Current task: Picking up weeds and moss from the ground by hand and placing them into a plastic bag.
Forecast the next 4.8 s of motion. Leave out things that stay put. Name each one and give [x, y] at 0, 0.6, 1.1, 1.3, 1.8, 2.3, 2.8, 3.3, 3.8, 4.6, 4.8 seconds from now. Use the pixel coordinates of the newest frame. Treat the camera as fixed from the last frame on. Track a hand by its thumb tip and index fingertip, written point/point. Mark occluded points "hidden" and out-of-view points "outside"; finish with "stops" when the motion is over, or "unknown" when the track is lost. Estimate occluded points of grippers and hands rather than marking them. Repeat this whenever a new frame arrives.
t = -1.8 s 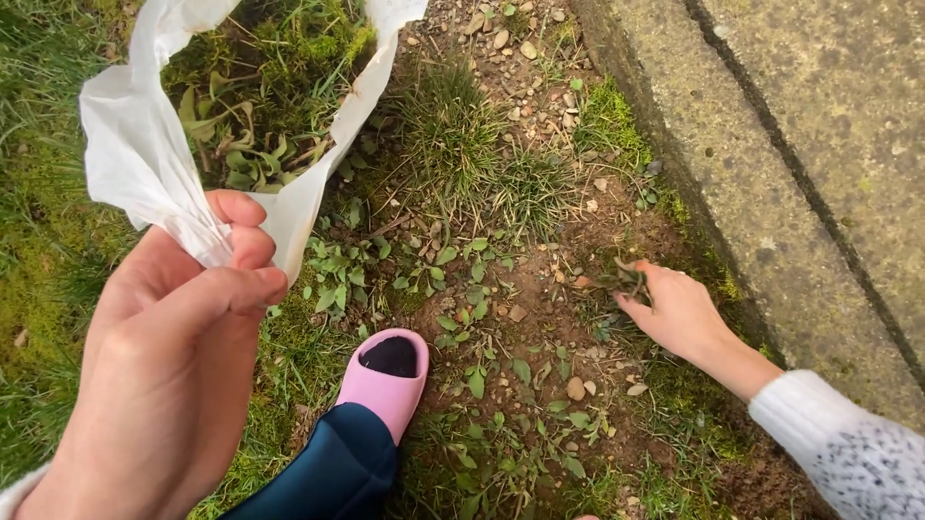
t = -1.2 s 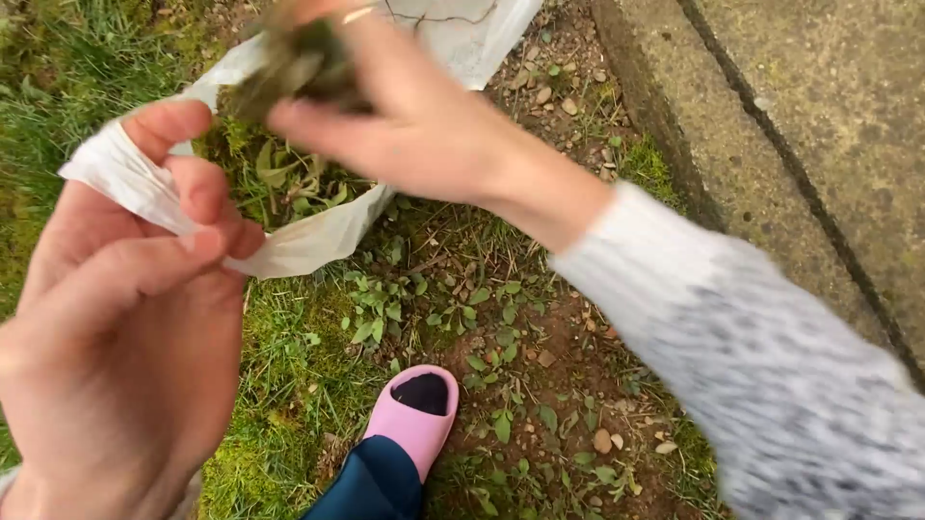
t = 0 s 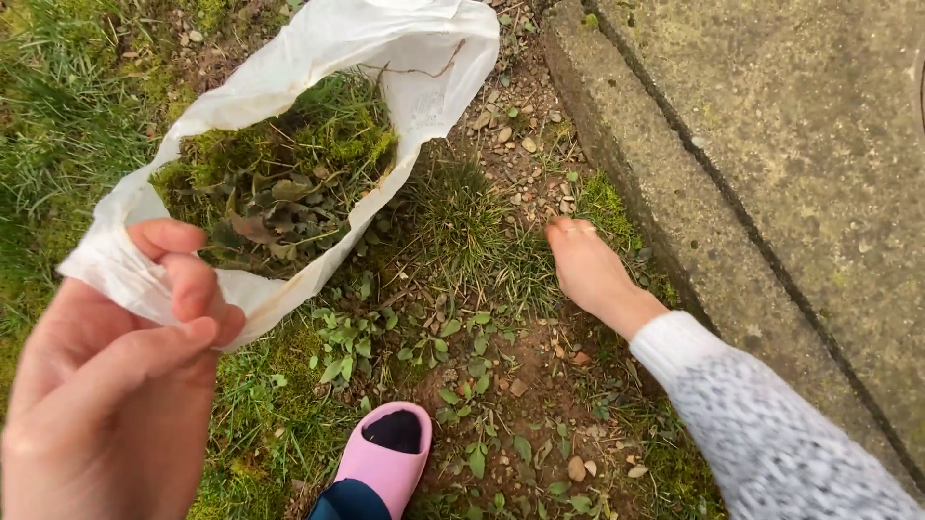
white plastic bag: [289, 176] [284, 170] [263, 153] [266, 149] [270, 156] [276, 146] [264, 159] [284, 171] [278, 175] [269, 161] [288, 156]
small pinch of moss: hidden hidden hidden hidden [553, 149] [500, 219] [439, 57] hidden hidden hidden hidden
tuft of green grass and moss: hidden hidden hidden hidden hidden hidden hidden [591, 214] [591, 197] [532, 284] [543, 292]
left hand: [197, 331]/[193, 242] [217, 326]/[213, 247] [201, 310]/[187, 240] [220, 326]/[202, 247] [214, 327]/[197, 257] [223, 328]/[208, 261] [204, 332]/[200, 241] [220, 348]/[219, 266] [194, 375]/[190, 302] [196, 380]/[187, 304] [234, 357]/[224, 278]
right hand: [579, 261]/[548, 238] [467, 224]/[464, 205] [575, 182]/[558, 174] [538, 201]/[519, 165] [535, 186]/[550, 184] [501, 228]/[503, 241] [472, 80]/[427, 75] [618, 268]/[606, 254] [575, 233]/[583, 218] [561, 290]/[563, 310] [563, 301]/[566, 306]

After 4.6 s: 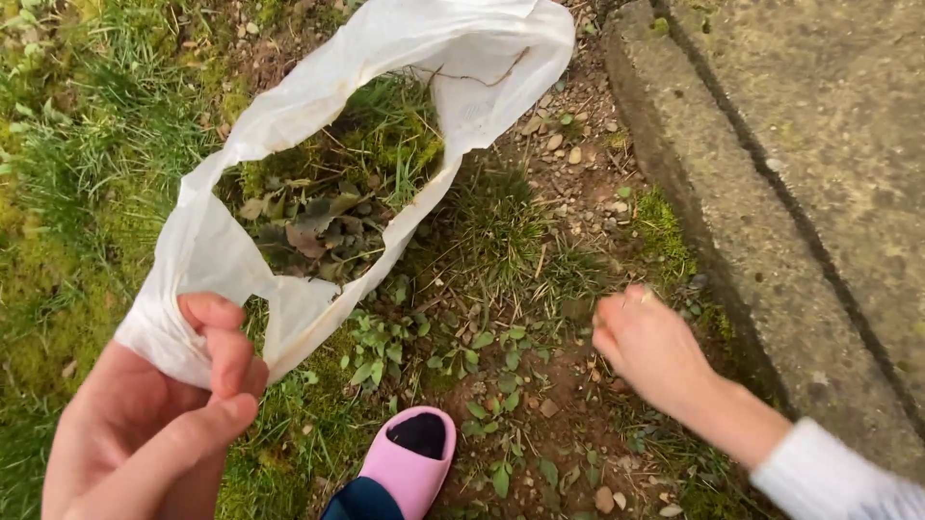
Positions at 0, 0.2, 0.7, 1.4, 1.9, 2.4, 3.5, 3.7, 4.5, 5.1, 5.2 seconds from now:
white plastic bag: [332, 181] [355, 181] [336, 196] [359, 216] [357, 220] [358, 233] [368, 208] [381, 200] [350, 183] [380, 195] [385, 199]
bunch of dark leafy weeds: [324, 228] [333, 235] [321, 254] hidden hidden hidden hidden hidden hidden hidden hidden
tuft of green grass and moss: [581, 309] [594, 320] [444, 203] [378, 217] [374, 211] [372, 223] [385, 198] [393, 193] hidden hidden hidden
clump of moss with brown soil: hidden hidden hidden hidden [747, 458] [758, 472] [727, 476] [678, 483] [332, 199] [374, 197] [380, 202]
left hand: [249, 406]/[244, 324] [289, 390]/[283, 303] [306, 394]/[287, 307] [301, 390]/[294, 310] [293, 389]/[285, 314] [294, 403]/[283, 323] [307, 390]/[298, 308] [330, 372]/[317, 293] [314, 380]/[292, 303] [336, 360]/[317, 283] [336, 364]/[316, 284]
right hand: [611, 317]/[612, 338] [614, 330]/[616, 334] [479, 225]/[463, 206] [742, 390]/[732, 381] [724, 473]/[729, 480] [696, 449]/[735, 475] [716, 468]/[716, 493] [675, 491]/[671, 493] [424, 226]/[392, 181] [613, 267]/[600, 244] [664, 273]/[624, 280]

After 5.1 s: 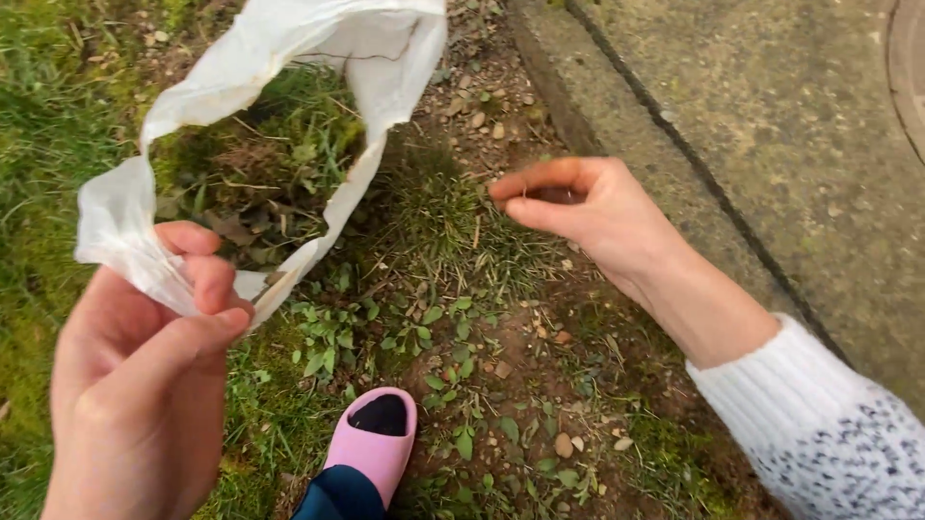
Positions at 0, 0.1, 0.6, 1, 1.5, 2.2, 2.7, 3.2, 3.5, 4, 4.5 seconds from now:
white plastic bag: [263, 156] [269, 160] [267, 179] [262, 184] [264, 191] [259, 193] [255, 193] [247, 199] [253, 199] [252, 203] [248, 208]
clump of moss with brown soil: [253, 156] [260, 160] [262, 170] [259, 170] [266, 176] [261, 178] [255, 179] [251, 182] [254, 184] [255, 188] [250, 193]
small clump of weeds and dirt: hidden hidden hidden hidden hidden hidden [584, 323] [590, 326] [602, 364] [543, 426] [592, 341]
left hand: [239, 315]/[213, 246] [240, 318]/[212, 247] [246, 320]/[221, 256] [244, 324]/[218, 260] [248, 326]/[224, 262] [243, 327]/[221, 265] [235, 333]/[211, 271] [222, 340]/[195, 275] [245, 332]/[222, 273] [237, 343]/[213, 278] [233, 350]/[207, 285]
right hand: [507, 210]/[495, 192] [553, 210]/[525, 224] [606, 304]/[578, 214] [583, 273]/[575, 228] [597, 308]/[570, 250] [613, 337]/[579, 316] [589, 345]/[576, 325] [590, 345]/[589, 342] [587, 378]/[617, 377] [551, 417]/[560, 441] [565, 332]/[606, 361]

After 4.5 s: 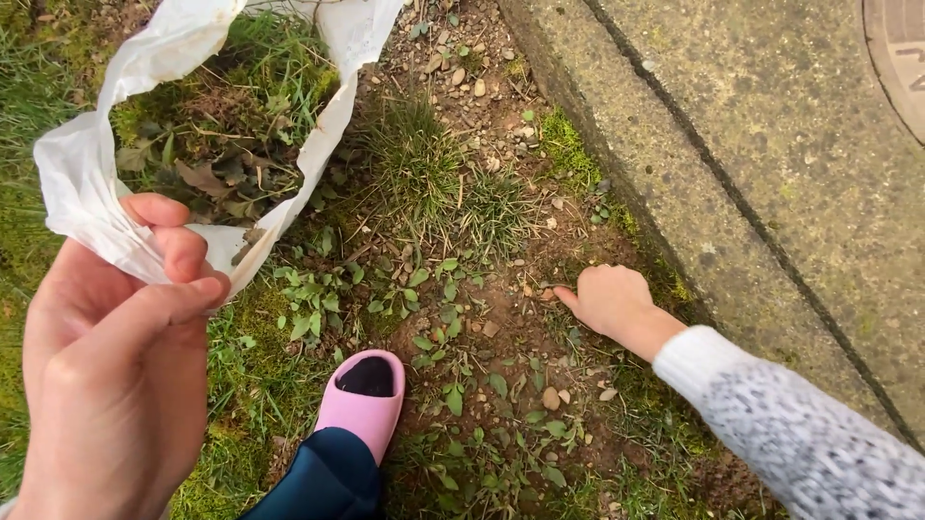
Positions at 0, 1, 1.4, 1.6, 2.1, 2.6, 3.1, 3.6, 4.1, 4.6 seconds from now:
white plastic bag: [220, 127] [212, 124] [218, 125] [216, 125] [218, 119] [160, 64] [171, 53] [192, 60] [201, 65] [193, 68]
small clump of weeds and dirt: [581, 292] [539, 409] [592, 305] [591, 301] [511, 403] [310, 88] hidden hidden hidden hidden
left hand: [214, 279]/[181, 213] [219, 271]/[188, 207] [219, 277]/[187, 212] [220, 275]/[187, 212] [228, 266]/[196, 200] [186, 270]/[135, 200] [181, 249]/[127, 175] [176, 239]/[132, 170] [178, 249]/[133, 185] [160, 256]/[113, 191]
right hand: [554, 285]/[595, 310] [540, 414]/[547, 428] [579, 306]/[598, 316] [579, 306]/[595, 315] [506, 405]/[502, 402] [310, 106]/[292, 97] [346, 35]/[370, 66] [531, 174]/[537, 154] [503, 250]/[466, 223] [469, 243]/[484, 241]

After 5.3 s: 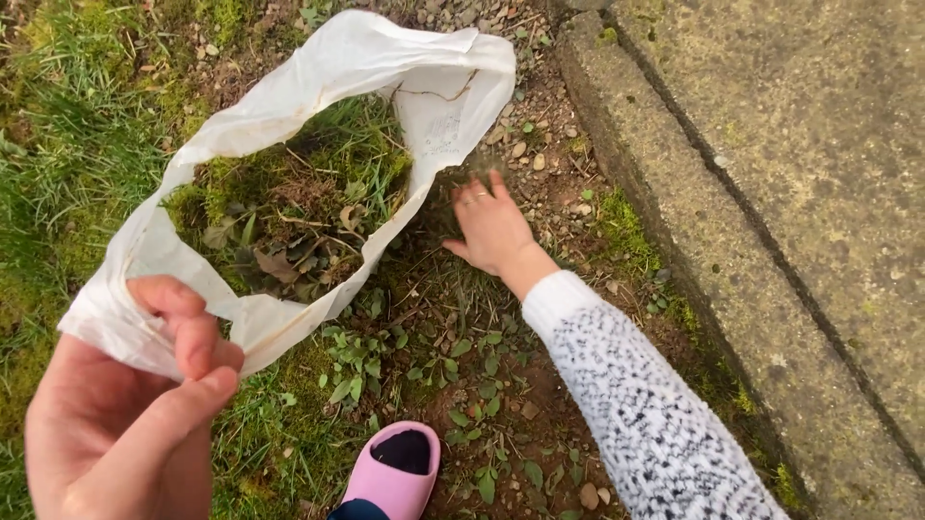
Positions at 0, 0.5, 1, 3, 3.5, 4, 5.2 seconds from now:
white plastic bag: [289, 191] [289, 194] [286, 181] [288, 211] [310, 224] [345, 246] [346, 269]
left hand: [225, 374]/[195, 310] [229, 381]/[196, 332] [216, 384]/[183, 323] [198, 318]/[170, 316] unknown
right hand: [437, 251]/[458, 203] [480, 223]/[504, 255] [489, 238]/[487, 275] outside [608, 519]/outside outside outside

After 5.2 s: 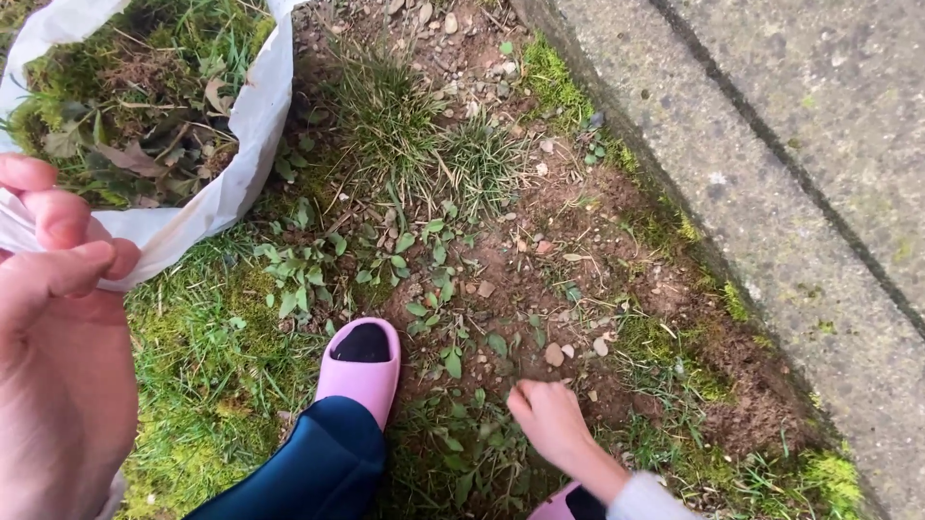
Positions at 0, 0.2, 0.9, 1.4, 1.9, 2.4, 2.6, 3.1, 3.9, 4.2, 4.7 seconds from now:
white plastic bag: [142, 116] [143, 117] [126, 122] [127, 107] [43, 62] outside outside outside outside outside outside
handful of broad green weed leaves: [517, 393] [525, 387] [506, 334] [481, 341] [313, 102] outside outside outside outside outside outside
left hand: [102, 247]/[37, 180] [94, 240]/[22, 136] [110, 246]/[50, 182] [116, 240]/[38, 169] [60, 241]/outside outside outside outside outside [0, 203]/outside [9, 190]/outside
right hand: [515, 395]/[516, 424] [530, 387]/[526, 380] [505, 337]/[511, 339] [473, 365]/[479, 384] [307, 42]/[327, 86] [138, 49]/[178, 58] [318, 68]/[320, 53] [384, 271]/[377, 249] [376, 257]/[401, 269] [380, 265]/[390, 265] [447, 175]/[490, 195]

